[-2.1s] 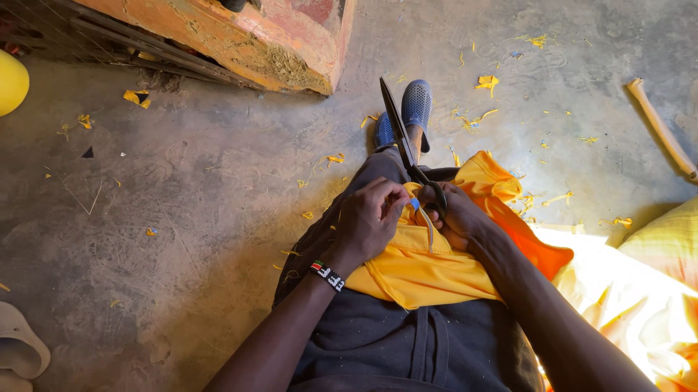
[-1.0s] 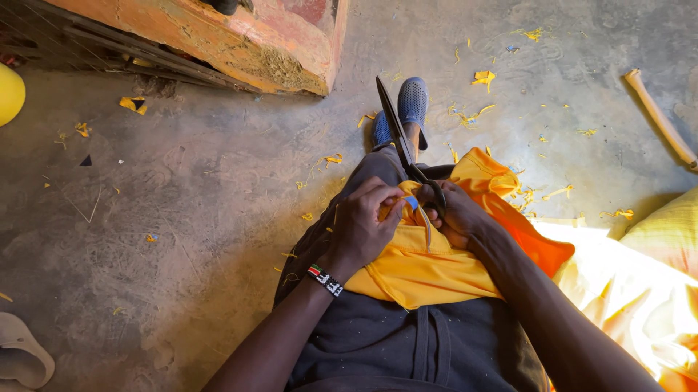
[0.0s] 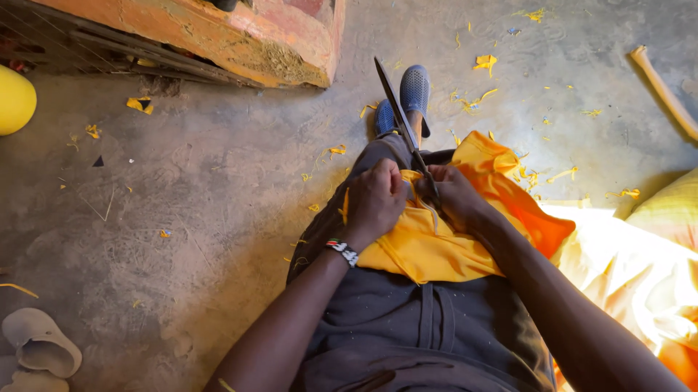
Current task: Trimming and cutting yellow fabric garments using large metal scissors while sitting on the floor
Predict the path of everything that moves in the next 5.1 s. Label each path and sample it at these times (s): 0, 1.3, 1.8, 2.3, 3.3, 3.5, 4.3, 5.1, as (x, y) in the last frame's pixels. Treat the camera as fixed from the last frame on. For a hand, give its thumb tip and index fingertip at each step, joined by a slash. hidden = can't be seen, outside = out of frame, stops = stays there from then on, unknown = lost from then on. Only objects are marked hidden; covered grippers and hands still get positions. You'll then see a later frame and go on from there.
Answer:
large metal scissors: (412, 145) (514, 180) (513, 178) (510, 179) (508, 177) (503, 178) (492, 172) (489, 172)
yellow polo shirt: (447, 237) (455, 228) (455, 225) stops
left hand: (396, 178)/(392, 185) (393, 180)/(389, 177) (393, 179)/(389, 176) (393, 180)/(389, 176) (388, 174)/(387, 175) stops
right hand: (406, 182)/(416, 187) (567, 239)/(597, 215) (566, 238)/(598, 213) (565, 235)/(593, 210) (555, 235)/(593, 214) (553, 233)/(590, 212) (547, 220)/(575, 200) (547, 220)/(581, 199)

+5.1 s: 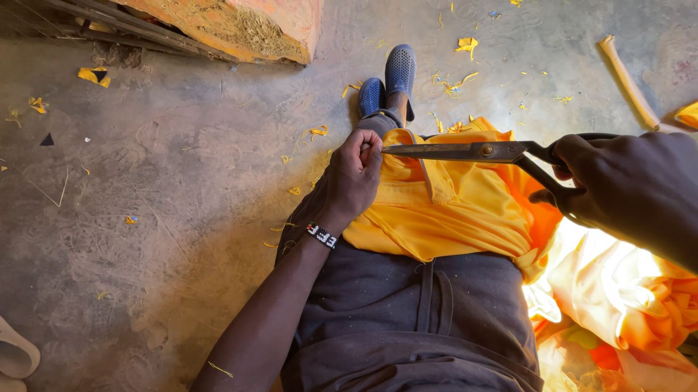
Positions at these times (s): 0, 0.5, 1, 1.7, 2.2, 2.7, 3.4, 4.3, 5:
large metal scissors: (487, 151) (488, 153) (492, 149) (499, 179) (471, 185) (453, 177) (450, 175) (472, 159) (456, 204)
yellow polo shirt: (447, 204) (447, 204) (445, 202) (438, 212) (430, 218) (426, 217) (432, 212) (429, 208) (422, 227)
left hand: (380, 150)/(380, 150) (381, 151)/(381, 150) (327, 145)/(330, 137) (349, 168)/(354, 168) (344, 168)/(342, 166) (332, 165)/(336, 166) (302, 157)/(303, 154) (327, 186)/(332, 189) (308, 182)/(311, 181)
right hand: (543, 199)/(577, 178) (546, 200)/(579, 178) (540, 197)/(573, 184) (536, 239)/(578, 224) (507, 237)/(547, 225) (496, 228)/(518, 211) (490, 217)/(513, 208) (465, 203)/(500, 218) (481, 254)/(519, 243)

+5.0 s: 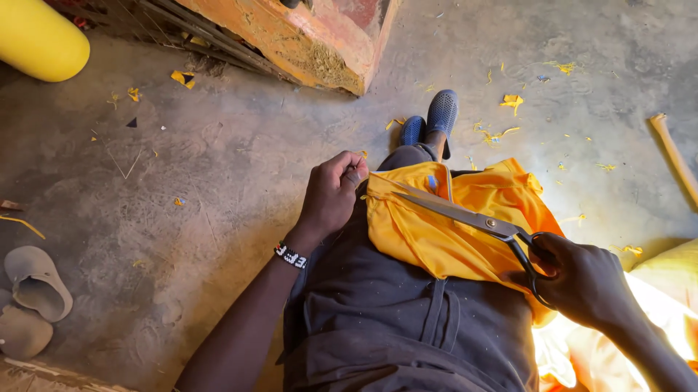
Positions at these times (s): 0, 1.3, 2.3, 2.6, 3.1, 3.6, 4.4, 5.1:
large metal scissors: (490, 224) (494, 213) (512, 191) (491, 213) (450, 242) (427, 238) (438, 121) (507, 166)
yellow polo shirt: (456, 232) (459, 234) (481, 221) (464, 218) (466, 214) (465, 212) (471, 222) (470, 204)
left hand: (360, 171)/(362, 172) (364, 207)/(368, 203) (402, 154)/(404, 155) (378, 165)/(383, 166) (356, 176)/(362, 178) (359, 171)/(362, 172) (400, 151)/(381, 162) (399, 174)/(399, 183)
right hand: (507, 276)/(547, 272) (519, 263)/(552, 253) (536, 242)/(572, 236) (508, 260)/(539, 271) (482, 269)/(514, 296) (453, 254)/(476, 287) (443, 173)/(455, 168) (486, 207)/(501, 202)

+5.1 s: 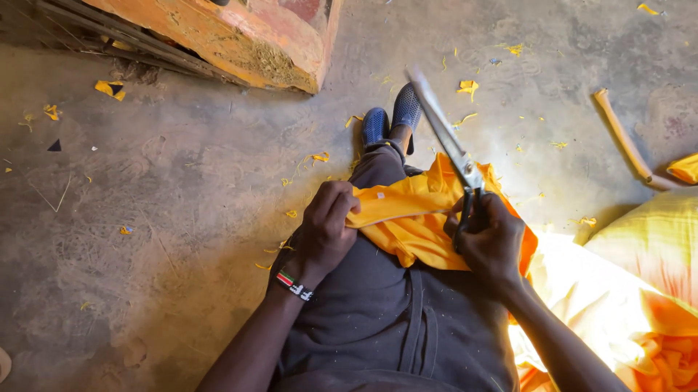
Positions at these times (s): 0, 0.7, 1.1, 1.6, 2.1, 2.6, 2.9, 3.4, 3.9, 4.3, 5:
large metal scissors: (467, 171) (467, 166) (468, 162) (479, 162) (478, 154) (502, 173) (521, 225) (512, 234) (511, 228) (512, 222) (525, 216)
yellow polo shirt: (433, 218) (433, 215) (435, 213) (433, 217) (442, 215) (446, 215) (448, 220) (446, 223) (447, 224) (446, 224) (452, 219)
left hand: (355, 196)/(355, 209) (338, 201)/(327, 198) (403, 185)/(407, 180) (428, 219)/(432, 211) (430, 212)/(439, 202) (426, 192)/(431, 194) (422, 181)/(423, 184) (424, 181)/(423, 183) (427, 190)/(427, 190) (429, 192)/(430, 194) (387, 162)/(387, 161)
right hand: (450, 216)/(464, 209) (443, 215)/(456, 212) (445, 213)/(454, 210) (451, 206)/(462, 209) (451, 201)/(463, 206) (485, 227)/(500, 224) (534, 281)/(549, 281) (532, 291)/(565, 292) (542, 272)/(569, 262) (556, 271)/(579, 253) (536, 280)/(576, 281)

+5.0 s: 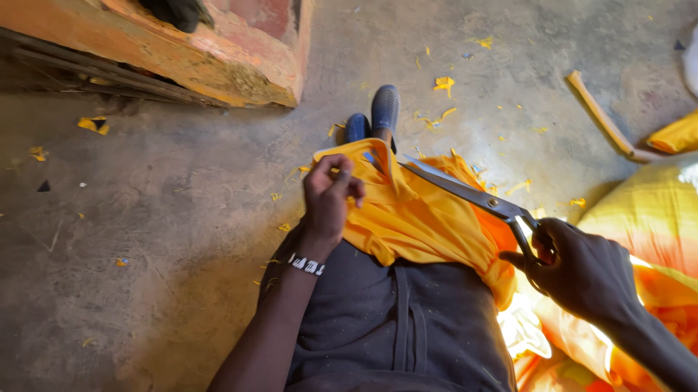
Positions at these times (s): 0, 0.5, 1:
large metal scissors: (492, 204) (416, 190) (510, 146)
yellow polo shirt: (420, 216) (400, 211) (458, 200)
left hand: (350, 168)/(351, 167) (404, 248)/(357, 222) (415, 225)/(415, 182)
right hand: (510, 264)/(547, 260) (443, 243)/(447, 227) (480, 204)/(496, 209)

